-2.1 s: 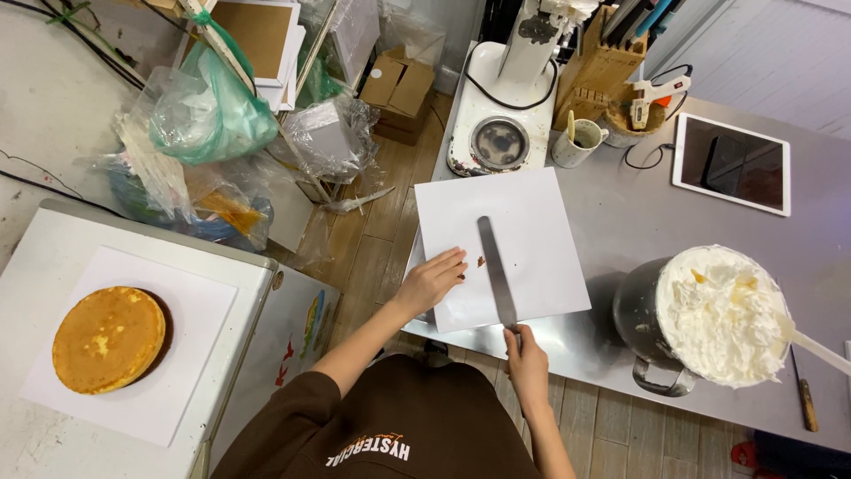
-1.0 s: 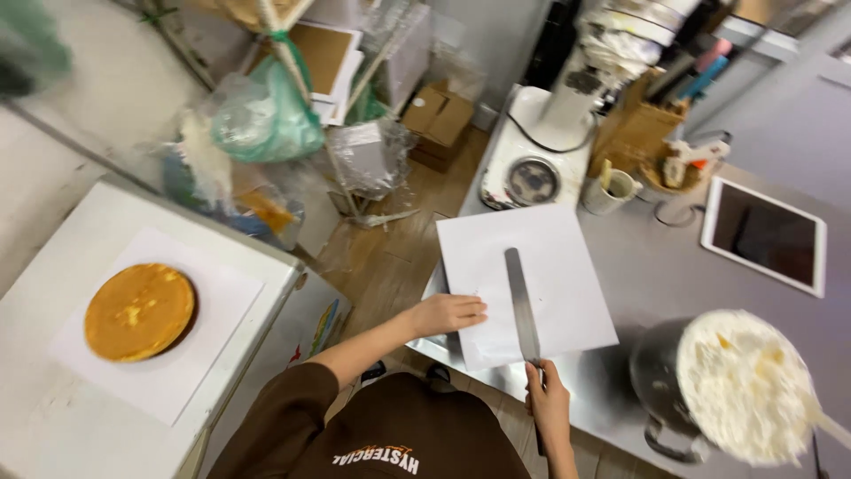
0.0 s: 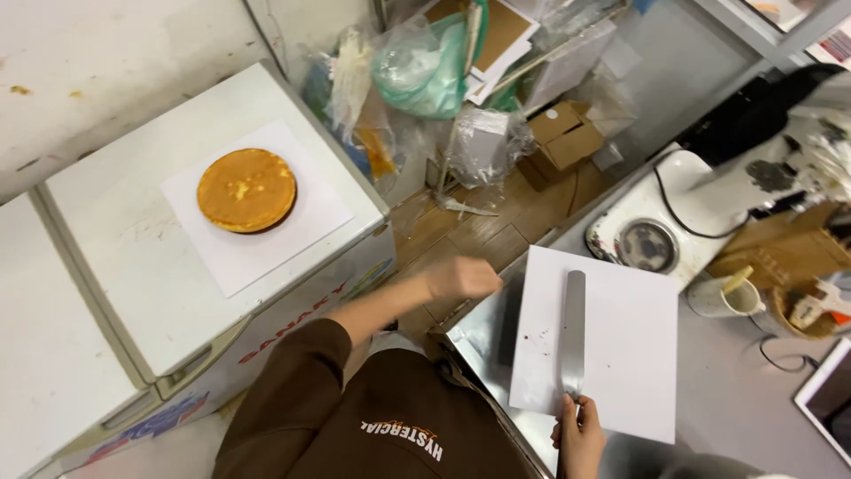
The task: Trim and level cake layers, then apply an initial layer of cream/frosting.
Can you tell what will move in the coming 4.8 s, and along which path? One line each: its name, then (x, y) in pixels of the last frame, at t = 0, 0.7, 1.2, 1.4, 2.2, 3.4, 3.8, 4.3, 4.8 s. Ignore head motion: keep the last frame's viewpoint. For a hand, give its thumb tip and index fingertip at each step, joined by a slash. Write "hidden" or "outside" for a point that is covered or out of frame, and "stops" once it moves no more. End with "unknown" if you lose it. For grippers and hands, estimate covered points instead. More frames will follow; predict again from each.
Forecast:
long metal icing spatula: (573, 359) (533, 328) (650, 394) (664, 394) (663, 307) (680, 318) (687, 363) (575, 295) (520, 289)
square white cake board: (598, 341) (598, 341) (598, 341) (598, 341) (609, 288) (630, 289) (617, 285) (608, 293) (608, 293)
small brown cake scrap: hidden hidden (365, 183) (368, 146) stops
left hand: (490, 287)/(493, 287) (355, 199)/(356, 200) (367, 188)/(367, 168) (421, 239)/(423, 215) (523, 324)/(524, 315) (554, 203)/(543, 167) (547, 301)/(555, 256) (536, 278)/(540, 235) (462, 244)/(508, 251)
right hand: (566, 397)/(564, 400) (525, 365)/(524, 370) (618, 426)/(641, 430) (630, 427)/(658, 425) (630, 353)/(649, 338) (654, 345)/(668, 350) (646, 392)/(684, 385) (563, 338)/(589, 316) (519, 319)/(530, 290)

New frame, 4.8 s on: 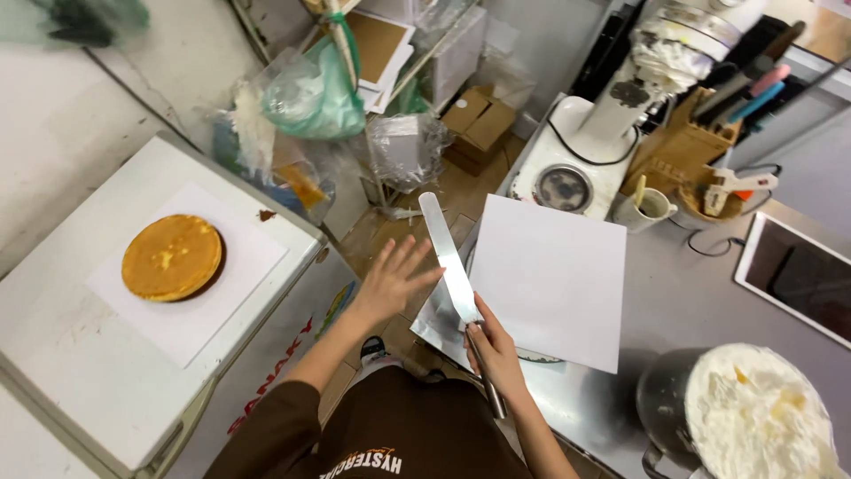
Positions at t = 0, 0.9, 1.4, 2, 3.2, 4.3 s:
long metal icing spatula: (463, 298) (439, 272) (497, 313) (601, 355) (627, 310) (627, 310)
square white cake board: (549, 279) (549, 279) (549, 279) (536, 264) (527, 294) (559, 298)
long pink-handled knife: (761, 85) (761, 85) (761, 85) (761, 85) (814, 70) outside
left hand: (398, 270)/(442, 264) (446, 304)/(441, 308) (372, 186)/(369, 191) (474, 303)/(455, 301) (432, 278)/(435, 259) (472, 309)/(475, 288)
right hand: (471, 327)/(475, 295) (446, 331)/(465, 289) (505, 370)/(524, 331) (573, 389)/(601, 376) (806, 80)/(846, 50) outside

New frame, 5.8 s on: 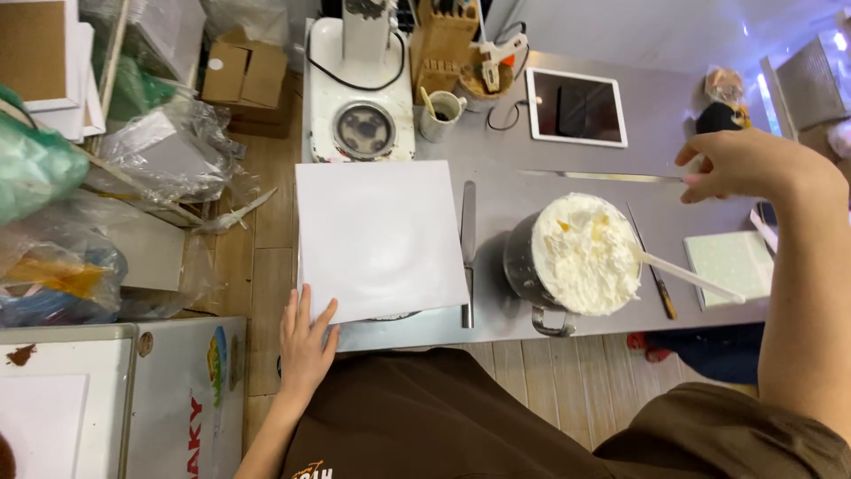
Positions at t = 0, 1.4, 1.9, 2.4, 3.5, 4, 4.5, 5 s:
long metal icing spatula: (468, 253) (468, 253) (468, 253) (468, 253) (468, 253) (462, 249) (526, 226) (594, 292)
square white cake board: (380, 239) (360, 253) (360, 244) (370, 253) (369, 235) (374, 247) (361, 229) (371, 235)
long pink-handled knife: (632, 177) hidden hidden outside outside stops
left hand: (336, 326)/(335, 299) (305, 330)/(303, 315) (307, 321)/(303, 306) (310, 326)/(308, 310) (322, 306)/(309, 293) (315, 314)/(304, 304) (314, 308)/(305, 301) (318, 304)/(303, 294)

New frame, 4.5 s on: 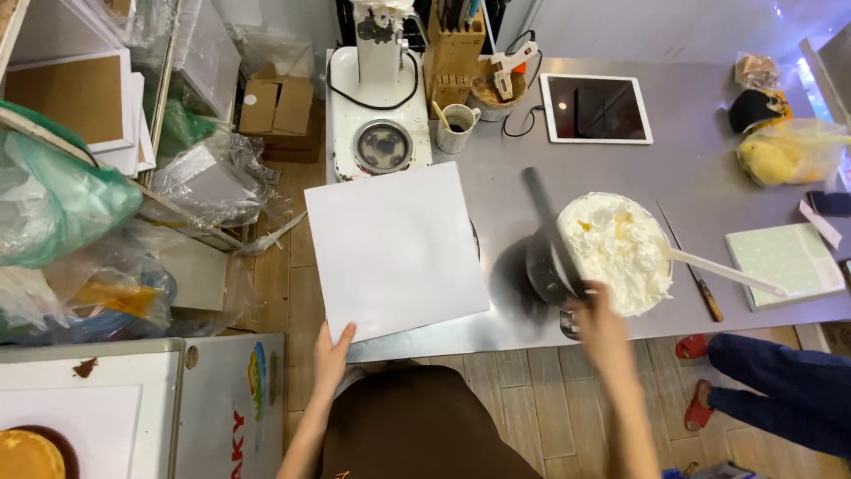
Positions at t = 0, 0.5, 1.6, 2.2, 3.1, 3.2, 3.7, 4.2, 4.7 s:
long metal icing spatula: (560, 246) (635, 317) (481, 277) (489, 305) (269, 475) (294, 452) (524, 314) (491, 278) (497, 244)
square white cake board: (395, 250) (402, 255) (418, 249) (405, 276) (416, 275) stops
left hand: (351, 324)/(343, 317) (354, 321)/(341, 310) (363, 305)/(351, 275) (346, 332)/(329, 305) outside outside (238, 442)/(193, 403) (311, 331)/(273, 293) (354, 256)/(328, 223)
right hand: (580, 304)/(586, 283) (640, 330)/(635, 308) (482, 295)/(476, 275) (502, 336)/(498, 311) (306, 464)/(297, 464) (331, 445)/(321, 446) (519, 322)/(540, 295) (486, 296)/(504, 273) (507, 238)/(509, 232)

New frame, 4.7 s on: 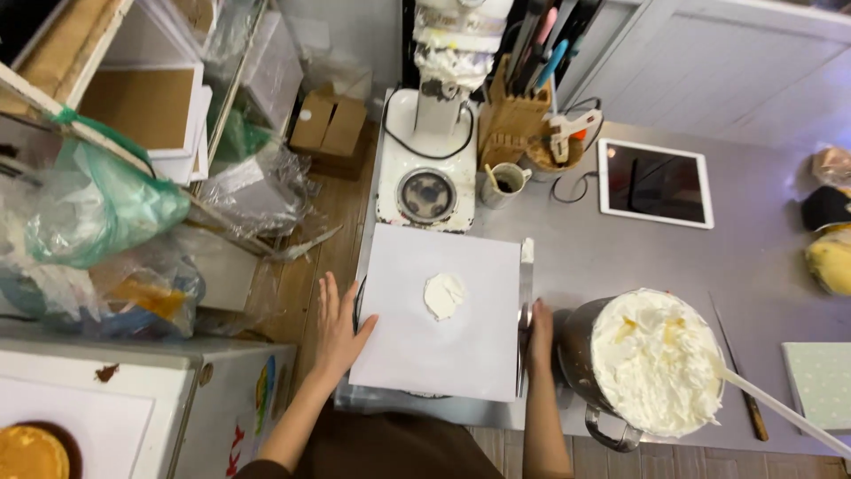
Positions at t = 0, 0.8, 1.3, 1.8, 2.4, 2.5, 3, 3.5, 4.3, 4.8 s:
long metal icing spatula: (525, 314) (520, 348) (520, 348) hidden hidden hidden hidden hidden hidden hidden
round golden sponge cake: (32, 455) (32, 455) (32, 455) (32, 455) (32, 455) (32, 455) outside outside outside outside
square white cake board: (66, 434) (66, 434) (66, 434) (66, 434) (66, 434) (66, 434) outside outside outside outside
wide black-handled cake knife: hidden (559, 49) (540, 236) (277, 402) outside outside outside outside outside outside
left hand: (375, 317)/(354, 282) (329, 380)/(300, 353) (279, 451)/(249, 423) outside outside outside outside outside outside outside
right hand: (536, 306)/(538, 298) (551, 63)/(567, 62) (553, 229)/(551, 218) (302, 434)/(302, 449) outside outside outside outside outside outside

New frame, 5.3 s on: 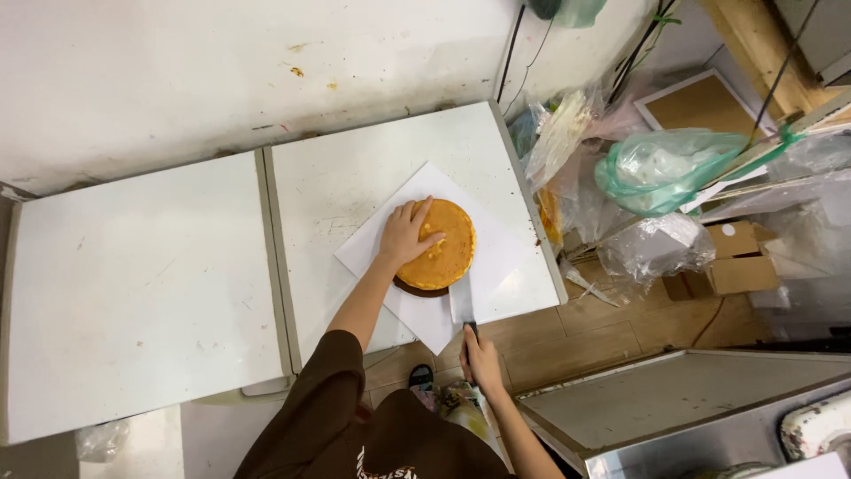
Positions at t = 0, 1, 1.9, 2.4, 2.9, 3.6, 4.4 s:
wide black-handled cake knife: (461, 301) (459, 302) (469, 310) (453, 281) (460, 322) (452, 292) (452, 285)
left hand: (443, 236)/(428, 196) (438, 238)/(429, 204) (428, 246)/(420, 215) (426, 242)/(394, 216) (441, 255)/(430, 221) (426, 245)/(401, 213) (446, 278)/(403, 239)
right hand: (467, 327)/(465, 357) (466, 337)/(466, 363) (490, 342)/(490, 363) (455, 287)/(455, 309) (478, 348)/(477, 370) (454, 299)/(454, 319) (451, 291)/(446, 309)

